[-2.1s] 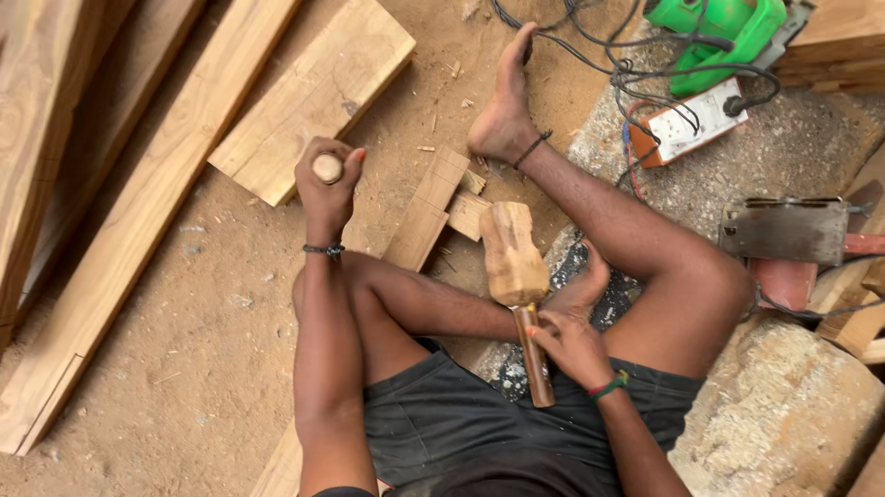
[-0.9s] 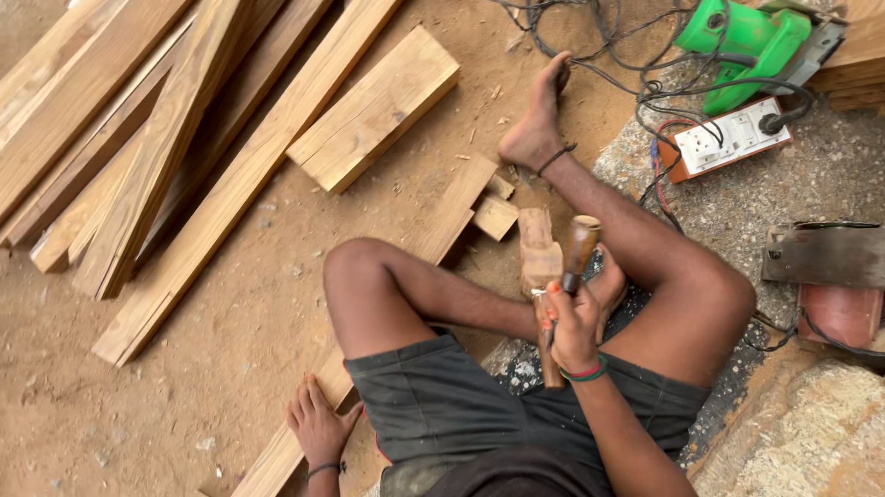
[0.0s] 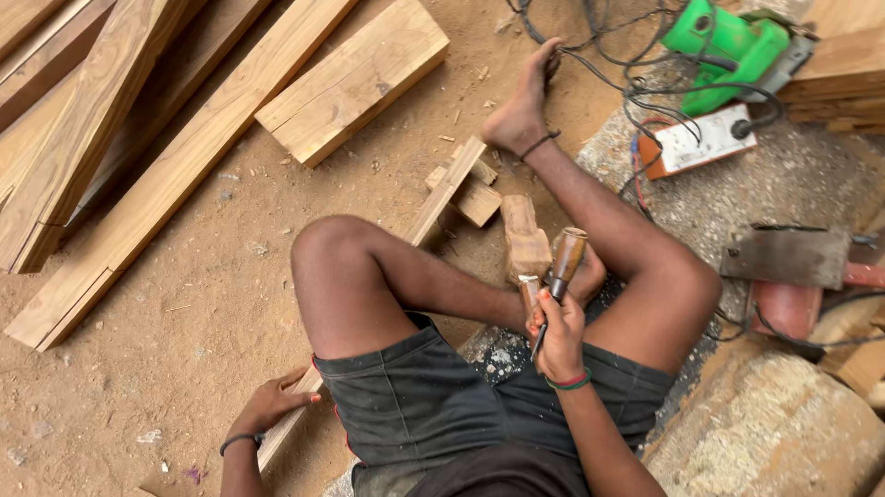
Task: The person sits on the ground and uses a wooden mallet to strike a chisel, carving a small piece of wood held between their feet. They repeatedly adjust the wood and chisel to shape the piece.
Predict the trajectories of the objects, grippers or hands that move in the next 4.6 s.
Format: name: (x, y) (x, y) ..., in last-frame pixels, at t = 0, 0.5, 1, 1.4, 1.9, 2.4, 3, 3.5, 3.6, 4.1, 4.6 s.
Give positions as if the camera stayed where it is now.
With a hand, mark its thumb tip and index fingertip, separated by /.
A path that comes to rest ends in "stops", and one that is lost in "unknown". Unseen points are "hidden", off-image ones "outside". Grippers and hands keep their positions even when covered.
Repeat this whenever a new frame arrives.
wooden-handled chisel: (559, 282) (558, 278) (590, 263) (504, 225) (523, 217) (502, 200) (493, 225) (470, 219) (474, 207) (463, 201) (479, 223)
long narrow wooden plank: (430, 214) (447, 245) (434, 253) stops
left hand: (320, 402)/(306, 371) (332, 398)/(319, 385) (305, 370)/(286, 344) (506, 240)/(499, 186) (523, 198)/(511, 187) (524, 198)/(509, 188) (531, 226)/(519, 217) (525, 232)/(519, 221) (529, 232)/(524, 222) (527, 216)/(515, 200) (525, 225)/(514, 211)
right hand: (544, 294)/(540, 298) (546, 289)/(540, 292) (567, 261)/(565, 252) (495, 212)/(497, 193) (530, 249)/(539, 225) (553, 166)/(558, 152) (451, 166)/(464, 194) (449, 204)/(464, 211) (451, 195)/(471, 209) (448, 160)/(464, 177) (435, 157)/(448, 184)

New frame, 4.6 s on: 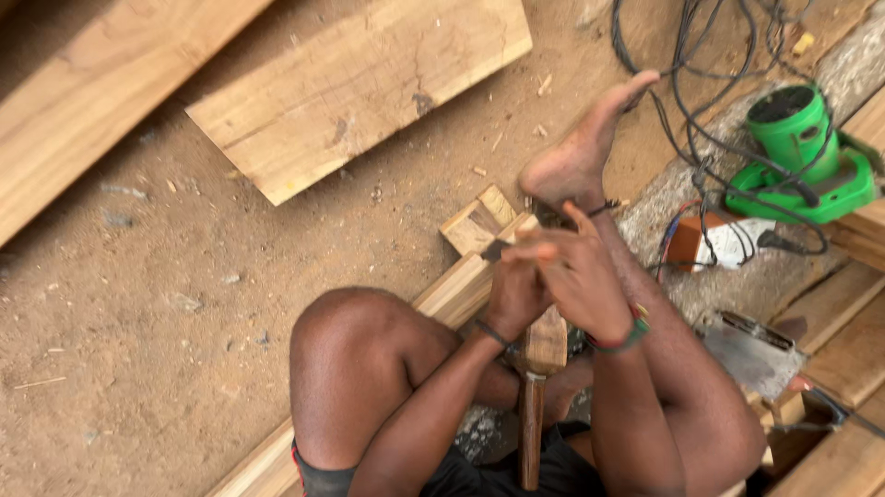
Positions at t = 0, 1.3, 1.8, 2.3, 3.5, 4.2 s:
wooden-handled chisel: (503, 254) hidden (395, 217) (606, 313) (613, 362) (555, 316)
long narrow wooden plank: (448, 295) (448, 295) (448, 295) (448, 295) (403, 253) (451, 304)
left hand: (564, 277)/(555, 258) (532, 255)/(522, 231) (443, 200)/(435, 206) (421, 397)/(383, 359) (239, 464)/(209, 455) (429, 246)/(402, 228)
right hand: (536, 245)/(512, 245) (528, 226)/(504, 220) (613, 310)/(613, 249) (576, 333)/(577, 324) (593, 366)/(572, 360) (540, 338)/(521, 337)

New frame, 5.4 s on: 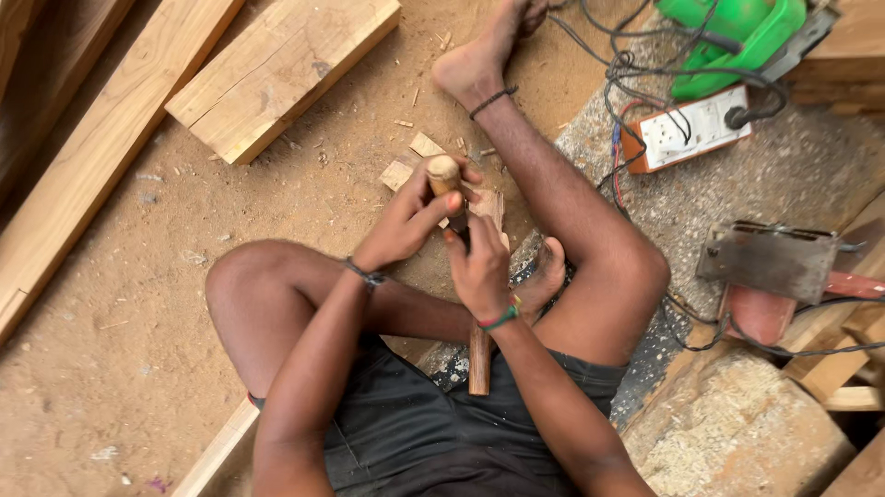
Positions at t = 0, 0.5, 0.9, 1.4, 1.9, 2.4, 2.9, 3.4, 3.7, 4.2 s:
wooden mallet: (480, 338) (480, 338) (480, 338) (487, 262) (520, 244) (686, 177) (563, 133) (684, 81) (696, 109) (590, 109)
wooden-handled chisel: (451, 197) (454, 142) (464, 137) (472, 153) (474, 152) (478, 159) (473, 161) (480, 175) (469, 161) (476, 162)
left hand: (460, 200)/(464, 160) (496, 154)/(485, 131) (504, 132)/(494, 125) (504, 158)/(502, 140) (503, 155)/(502, 133) (507, 162)/(507, 136) (502, 166)/(503, 141) (504, 180)/(512, 155) (498, 166)/(502, 141) (498, 168)/(503, 148)
right hand: (453, 231)/(465, 210) (509, 291)/(528, 267) (466, 314)/(516, 256) (465, 314)/(519, 274) (529, 299)/(542, 270) (623, 226)/(640, 233) (580, 196)/(607, 163) (656, 149)/(685, 137) (676, 151)/(690, 154) (594, 184)/(618, 168)

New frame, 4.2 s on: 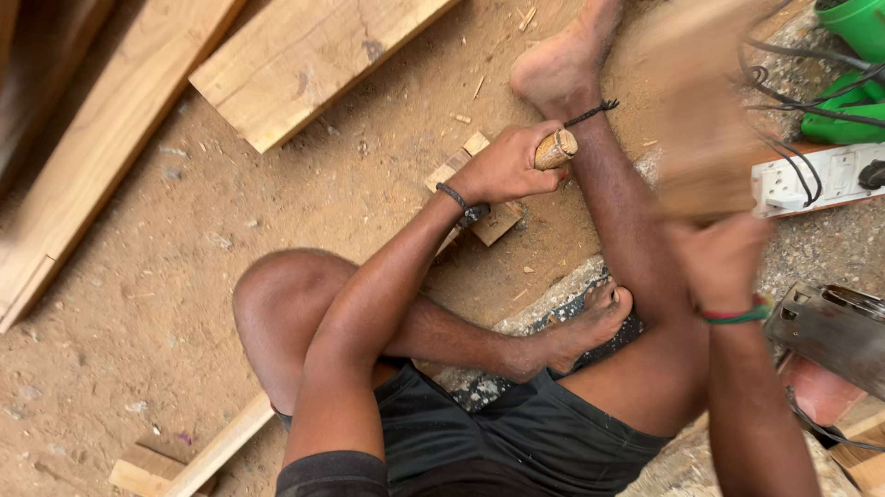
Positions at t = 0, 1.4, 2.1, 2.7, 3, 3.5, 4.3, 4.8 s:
wooden mallet: (705, 138) (662, 147) (821, 234) (839, 250) (848, 273) outside (728, 328) (762, 310)
wooden-handled chisel: (531, 166) (485, 145) (468, 216) (448, 188) (431, 175) (467, 225) (440, 149) (384, 187)
left hand: (558, 178)/(568, 149) (517, 157)/(513, 147) (508, 220)/(487, 216) (488, 189)/(473, 192) (475, 174)/(458, 179) (509, 236)/(482, 229) (482, 135)/(466, 140) (421, 168)/(401, 157)
right hand: (676, 209)/(713, 196) (657, 222)/(696, 178) (704, 305)/(728, 308) (710, 321)/(759, 320) (718, 336)/(769, 328) outside (667, 385)/(709, 369) (693, 360)/(693, 359)

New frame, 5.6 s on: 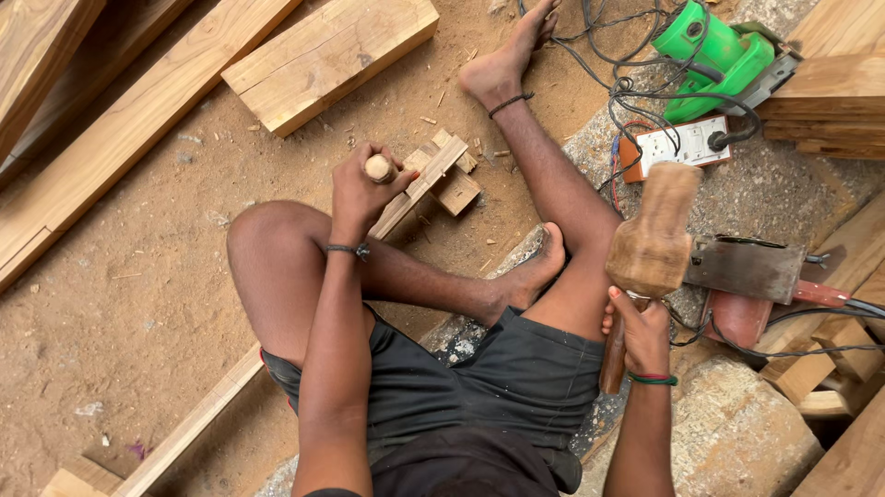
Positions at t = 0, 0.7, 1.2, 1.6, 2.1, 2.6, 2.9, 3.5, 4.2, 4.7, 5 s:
wooden mallet: (650, 255) (650, 255) (648, 254) (687, 236) (566, 238) (657, 162) (663, 177) (482, 165) (868, 226) (478, 137) (709, 110)
wooden-handled chisel: (382, 171) (394, 180) (414, 171) (405, 170) (401, 174) (411, 162) stops
left hand: (414, 172)/(391, 160) (431, 178)/(416, 179) (447, 177)/(431, 178) (440, 169)/(423, 168) (434, 173)/(417, 172) (445, 165)/(428, 162) stops
right hand: (613, 290)/(618, 289) (616, 297)/(622, 298) (612, 295)/(618, 297) (620, 274)/(629, 275) (557, 266)/(602, 230) (553, 205)/(594, 184) (547, 206)/(611, 179) (531, 184)/(537, 133) (805, 208)/(775, 195) (529, 159)/(534, 135) (580, 132)/(601, 117)

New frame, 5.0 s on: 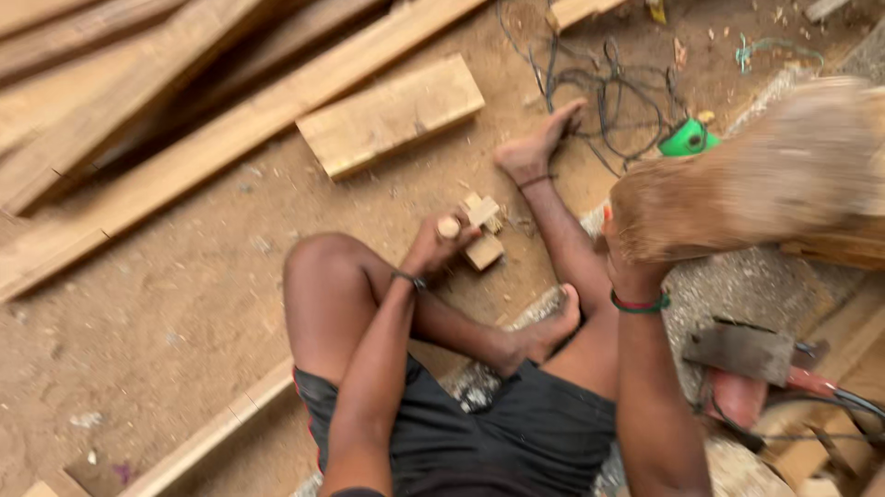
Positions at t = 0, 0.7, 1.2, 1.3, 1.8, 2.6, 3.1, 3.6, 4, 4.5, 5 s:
wooden mallet: (705, 200) (547, 206) (526, 231) (559, 214) (539, 204) (565, 223) (534, 250) (519, 265) (551, 282) stops
wooden-handled chisel: (448, 228) (449, 229) (452, 233) (453, 234) (451, 224) (403, 211) (401, 223) (386, 223) (493, 299) (468, 329) (486, 321)
left hand: (479, 232)/(466, 231) (477, 231)/(464, 228) (474, 238)/(469, 223) (477, 237)/(466, 230) (474, 228)/(468, 221) (431, 198)/(417, 205) (431, 213)/(418, 220) (421, 214)/(410, 221) (515, 314)/(502, 305) (526, 336)/(521, 318) (542, 363)/(543, 337)
right hand: (606, 209)/(622, 199) (552, 233)/(595, 187) (557, 249)/(576, 201) (553, 249)/(584, 203) (557, 239)/(588, 187) (542, 266)/(549, 268) (505, 252)/(539, 220) (473, 287)/(503, 244) (592, 161)/(617, 128) (538, 117)/(593, 102) (573, 99)/(573, 101)

